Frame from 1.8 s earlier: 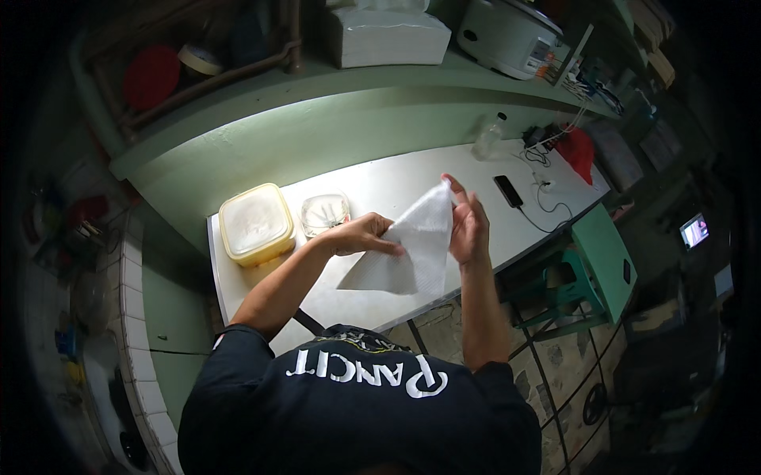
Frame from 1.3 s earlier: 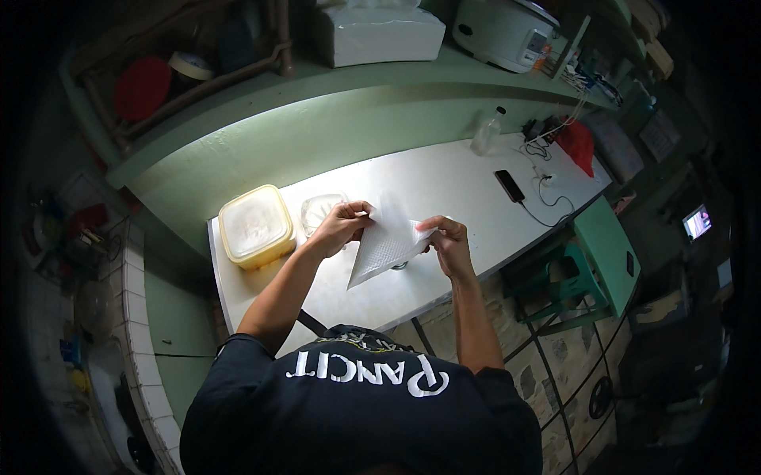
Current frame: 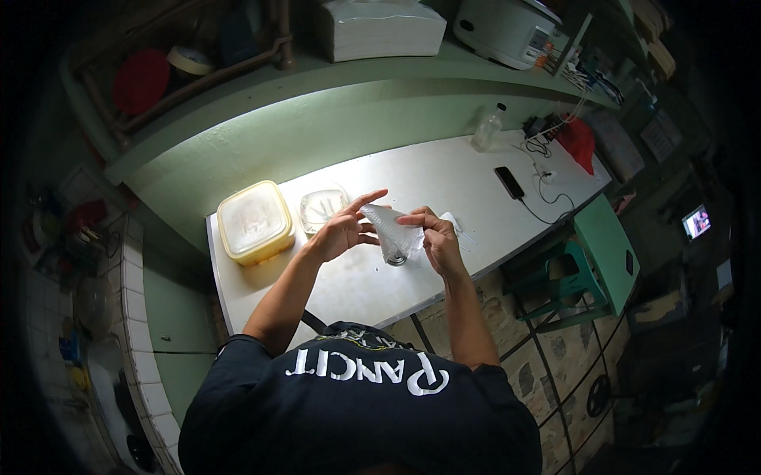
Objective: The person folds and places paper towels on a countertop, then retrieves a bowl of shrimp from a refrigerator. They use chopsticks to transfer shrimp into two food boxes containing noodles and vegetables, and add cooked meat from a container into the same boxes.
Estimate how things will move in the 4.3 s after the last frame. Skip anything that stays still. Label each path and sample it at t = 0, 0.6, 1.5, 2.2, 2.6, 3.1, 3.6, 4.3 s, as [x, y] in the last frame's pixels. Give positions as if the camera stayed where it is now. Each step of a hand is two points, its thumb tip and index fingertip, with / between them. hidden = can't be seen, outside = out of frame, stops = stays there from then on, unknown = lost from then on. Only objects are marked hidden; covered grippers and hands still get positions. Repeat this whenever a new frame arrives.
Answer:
white paper towel: [396, 232] [393, 215] [404, 230] [454, 217] [441, 214] [412, 219] [406, 222] [426, 222]
left hand: [363, 220]/[385, 202] [368, 208]/[381, 210] [392, 252]/[394, 257] [390, 251]/[413, 226] [396, 236]/[400, 234] [394, 236]/[397, 234] [391, 241]/[394, 238] [418, 213]/[424, 207]
right hand: [422, 236]/[401, 224] [401, 236]/[398, 213] [405, 226]/[399, 222] [463, 213]/[464, 209] [448, 213]/[451, 209] [418, 221]/[421, 218] [410, 229]/[412, 224] [436, 210]/[431, 209]

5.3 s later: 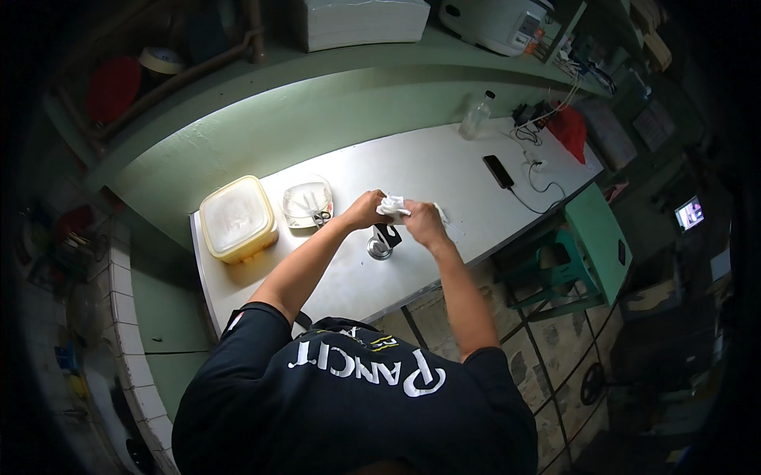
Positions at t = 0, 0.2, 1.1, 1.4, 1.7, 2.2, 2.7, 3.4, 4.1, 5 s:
white paper towel: hidden hidden hidden hidden hidden hidden outside outside [397, 129] [396, 196]
left hand: [391, 222]/[389, 208] [383, 227]/[385, 214] [370, 230]/[377, 225] [375, 245]/[387, 227] [375, 246]/[387, 225] [354, 250]/[358, 243] [353, 95]/[364, 68] [373, 37]/outside [348, 134]/[352, 125] [332, 181]/[333, 159]
right hand: [402, 213]/[402, 209] [397, 223]/[398, 220] [401, 221]/[403, 217] [399, 223]/[401, 217] [397, 223]/[400, 217] [451, 146]/[441, 156] outside outside [475, 177]/[473, 147] [468, 223]/[467, 216]

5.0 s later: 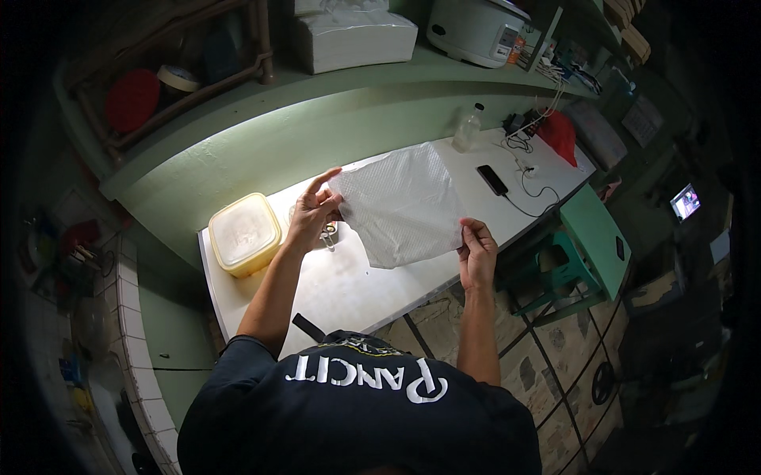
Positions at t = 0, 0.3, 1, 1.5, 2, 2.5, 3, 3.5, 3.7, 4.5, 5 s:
white paper towel: [398, 207] [398, 210] [404, 229] [387, 205] [382, 221] [393, 232] [399, 227] [389, 229] [386, 229] [386, 231] [394, 223]
left hand: [339, 195]/[339, 175] [338, 199]/[345, 192] [395, 233]/[394, 224] [375, 200]/[380, 198] [368, 200]/[374, 205] [375, 200]/[374, 181] [385, 217]/[389, 213] [378, 220]/[376, 221] [376, 221]/[374, 221] [367, 214]/[373, 214] [379, 215]/[377, 218]
right hand: [466, 228]/[464, 221] [465, 226]/[460, 217] [442, 193]/[442, 187] [404, 221]/[410, 212] [408, 216]/[412, 218] [410, 220]/[417, 226] [425, 208]/[426, 214] [419, 216]/[410, 210] [415, 219]/[409, 215] [417, 219]/[413, 217] [411, 211]/[398, 201]

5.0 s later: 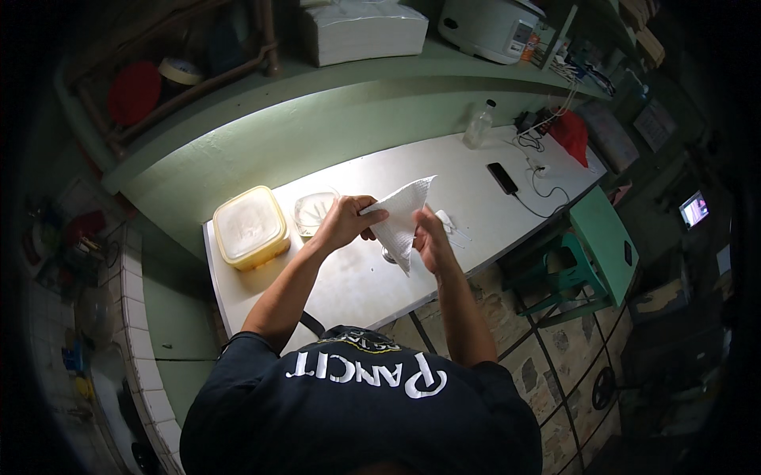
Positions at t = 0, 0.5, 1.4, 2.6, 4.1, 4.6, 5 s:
white paper towel: [401, 221] [399, 233] [347, 199] [396, 212] [403, 224] [396, 228] [396, 228]
left hand: [385, 213]/[383, 216] [378, 213]/[382, 220] [356, 220]/[352, 214] [387, 224]/[395, 230] [395, 236]/[402, 218] [360, 224]/[369, 208] [362, 85]/[365, 60]
right hand: [418, 210]/[405, 199] [412, 222]/[403, 224] [402, 247]/[425, 220] [412, 211]/[413, 204] [416, 231]/[413, 224] [444, 185]/[438, 186] outside

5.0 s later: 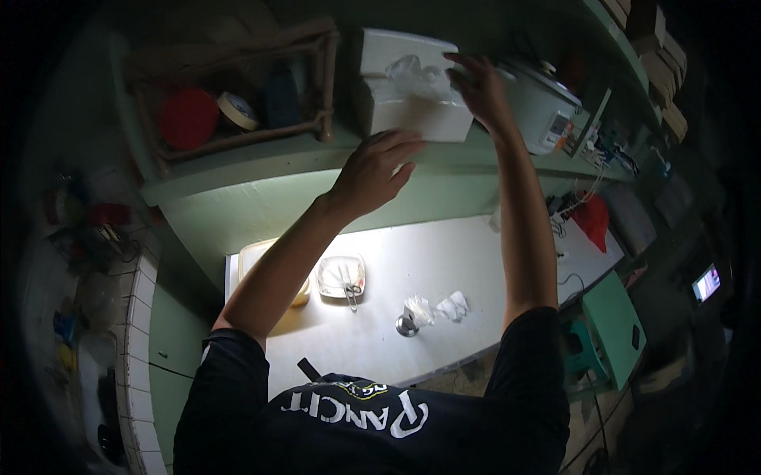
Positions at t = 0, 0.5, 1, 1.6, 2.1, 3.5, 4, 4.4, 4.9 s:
white paper towel: [414, 75] [425, 55] [423, 145] [433, 281] [434, 290] [438, 311] [422, 295] [417, 317] [425, 327]
left hand: [411, 171]/[418, 146] [422, 147]/[431, 107] [367, 129]/[401, 121] [394, 278]/[399, 282] [387, 272]/[390, 277] [433, 313]/[436, 306] [414, 273]/[423, 273] [367, 251]/[419, 272] [400, 270]/[405, 268]
right hand: [447, 68]/[450, 58] [446, 19]/[445, 14] [443, 214]/[434, 202] [476, 303]/[472, 306] [478, 313]/[479, 309] [522, 300]/[475, 277] [451, 293]/[461, 285] [434, 308]/[437, 300] [446, 303]/[450, 308]

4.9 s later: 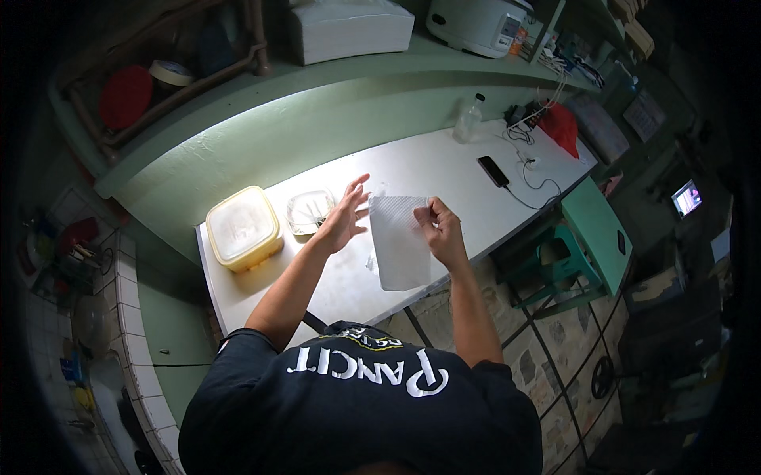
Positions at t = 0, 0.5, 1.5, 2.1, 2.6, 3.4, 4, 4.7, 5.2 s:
white paper towel: [401, 241] [391, 231] [369, 231] [368, 259] [366, 257] [386, 236] [389, 240] [380, 248] [374, 238]
left hand: [362, 188]/[368, 186] [335, 200]/[381, 231] [310, 210]/[347, 208] [374, 259]/[365, 240] [374, 229]/[365, 231] [361, 211]/[362, 219] [369, 223]/[362, 213] [366, 219]/[360, 224] [364, 212]/[358, 215]
right hand: [417, 211]/[422, 216] [412, 228]/[408, 221] [405, 234]/[408, 233] [387, 246]/[388, 247] [395, 257]/[396, 251] [407, 219]/[403, 212] [407, 223]/[405, 218] [391, 247]/[392, 234] [397, 250]/[394, 236]

